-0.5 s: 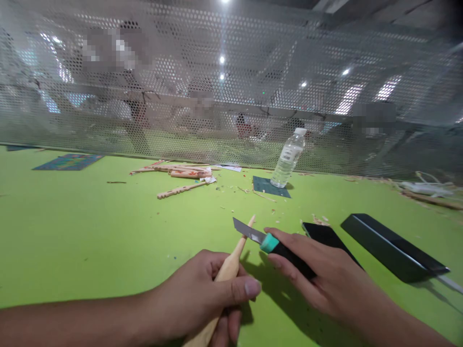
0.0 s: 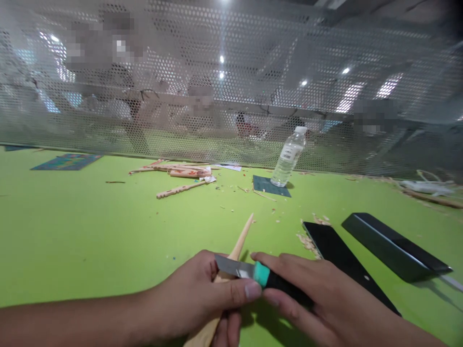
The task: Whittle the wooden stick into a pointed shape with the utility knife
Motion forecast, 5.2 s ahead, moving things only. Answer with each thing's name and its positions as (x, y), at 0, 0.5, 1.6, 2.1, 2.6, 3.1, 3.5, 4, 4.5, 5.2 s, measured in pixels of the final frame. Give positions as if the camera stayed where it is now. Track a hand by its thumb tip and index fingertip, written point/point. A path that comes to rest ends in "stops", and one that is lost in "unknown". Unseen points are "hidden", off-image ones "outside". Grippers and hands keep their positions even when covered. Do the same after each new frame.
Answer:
tapered pale wooden stick: (224, 278) (225, 271) (225, 266) (223, 280) (224, 272) (224, 273) (224, 271) (221, 277) (221, 268) (222, 269)
black and teal utility knife: (269, 279) (280, 245) (276, 250) (270, 278) (282, 246) (269, 270) (280, 246) (267, 279) (274, 250) (265, 270)
left hand: (262, 282)/(245, 322) (257, 270)/(237, 323) (253, 265)/(243, 297) (272, 287)/(257, 304) (257, 263)/(247, 299) (265, 273)/(250, 298) (255, 268)/(253, 280) (271, 292)/(259, 289) (256, 263)/(255, 276) (258, 267)/(245, 292)
right hand: (267, 295)/(248, 268) (277, 261)/(266, 231) (274, 261)/(261, 234) (266, 296)/(249, 270) (277, 259)/(267, 227) (267, 284)/(252, 249) (279, 254)/(266, 227) (261, 296)/(250, 291) (273, 260)/(261, 235) (264, 284)/(251, 250)

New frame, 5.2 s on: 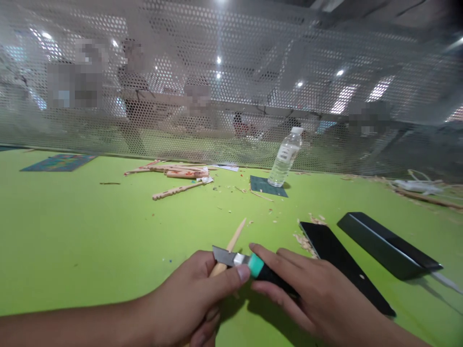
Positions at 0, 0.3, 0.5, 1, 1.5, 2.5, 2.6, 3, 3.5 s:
tapered pale wooden stick: (218, 271) (218, 264) (211, 284) (203, 300) (217, 329) (156, 327) (197, 265) (210, 245) (211, 248)
black and teal utility knife: (263, 271) (279, 245) (279, 236) (287, 228) (282, 226) (262, 241) (262, 238) (272, 220) (263, 226)
left hand: (255, 269)/(242, 294) (243, 257)/(232, 283) (232, 243)/(233, 277) (215, 224)/(247, 274) (253, 302)/(242, 253) (174, 265)/(205, 267) (204, 236)/(224, 241) (213, 223)/(221, 224) (209, 227)/(217, 226)
right hand: (261, 285)/(248, 251) (277, 254)/(265, 225) (275, 246)/(266, 225) (272, 229)/(272, 240) (270, 233)/(264, 236) (252, 254)/(253, 252) (253, 250)/(254, 248) (257, 233)/(255, 224) (252, 235)/(256, 239)

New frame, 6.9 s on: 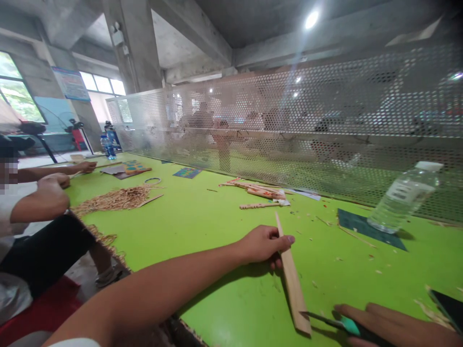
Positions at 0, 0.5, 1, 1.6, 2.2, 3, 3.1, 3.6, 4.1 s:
tapered pale wooden stick: (290, 272) (289, 269) (297, 234) (313, 241) (319, 241) (324, 238) (323, 239) (335, 258) (312, 267)
black and teal utility knife: hidden (355, 328) (398, 285) (429, 295) (449, 302) (453, 304) (451, 303) (430, 308) (412, 317)
left hand: (298, 238)/(285, 248) (291, 236)/(290, 237) (282, 212)/(284, 215) (280, 221)/(286, 222) (288, 220)/(287, 218) (292, 223)/(294, 220) (294, 224)/(297, 223) (337, 290)/(338, 268) (316, 273)/(306, 279)

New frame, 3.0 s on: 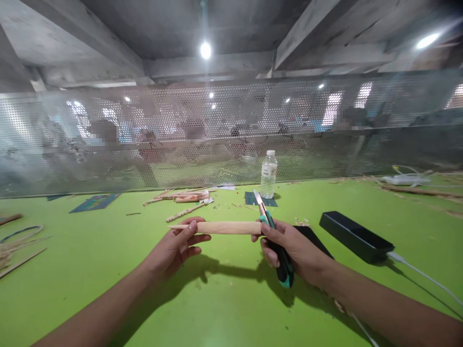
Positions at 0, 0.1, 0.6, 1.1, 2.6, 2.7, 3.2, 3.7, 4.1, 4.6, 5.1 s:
tapered pale wooden stick: (219, 227) (219, 228) (227, 240) (220, 254) (222, 258) (223, 259) (222, 260) (223, 258) stops
black and teal utility knife: (274, 238) (275, 238) (273, 246) (269, 257) (256, 269) (254, 267) (256, 271) (253, 265) (248, 267) (252, 266) (253, 266)
left hand: (199, 224)/(202, 221) (201, 225)/(205, 222) (227, 266)/(228, 247) (222, 258)/(219, 267) (225, 260)/(228, 264) (225, 261)/(228, 263) (226, 259)/(229, 260) (224, 262)/(227, 265) (224, 260)/(228, 262) (225, 259)/(229, 261) (224, 259)/(224, 267)
right hand: (258, 223)/(257, 238) (257, 223)/(260, 238) (249, 229)/(255, 244) (245, 238)/(252, 253) (250, 271)/(243, 256) (247, 267)/(239, 256) (251, 270)/(242, 259) (248, 269)/(240, 255) (250, 271)/(241, 258) (250, 270)/(242, 256) (253, 273)/(246, 252)

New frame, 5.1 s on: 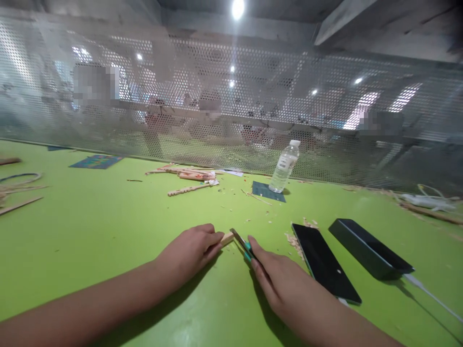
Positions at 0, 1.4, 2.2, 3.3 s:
tapered pale wooden stick: (223, 241) (223, 243) (210, 240) (215, 242)
black and teal utility knife: (253, 257) (254, 258) (263, 245) (258, 255)
left hand: (225, 245)/(222, 252) (226, 244)/(224, 251) (214, 238)/(216, 240) (223, 239)/(221, 241)
right hand: (255, 264)/(247, 242) (252, 261)/(242, 250) (262, 250)/(257, 232) (261, 265)/(250, 236)

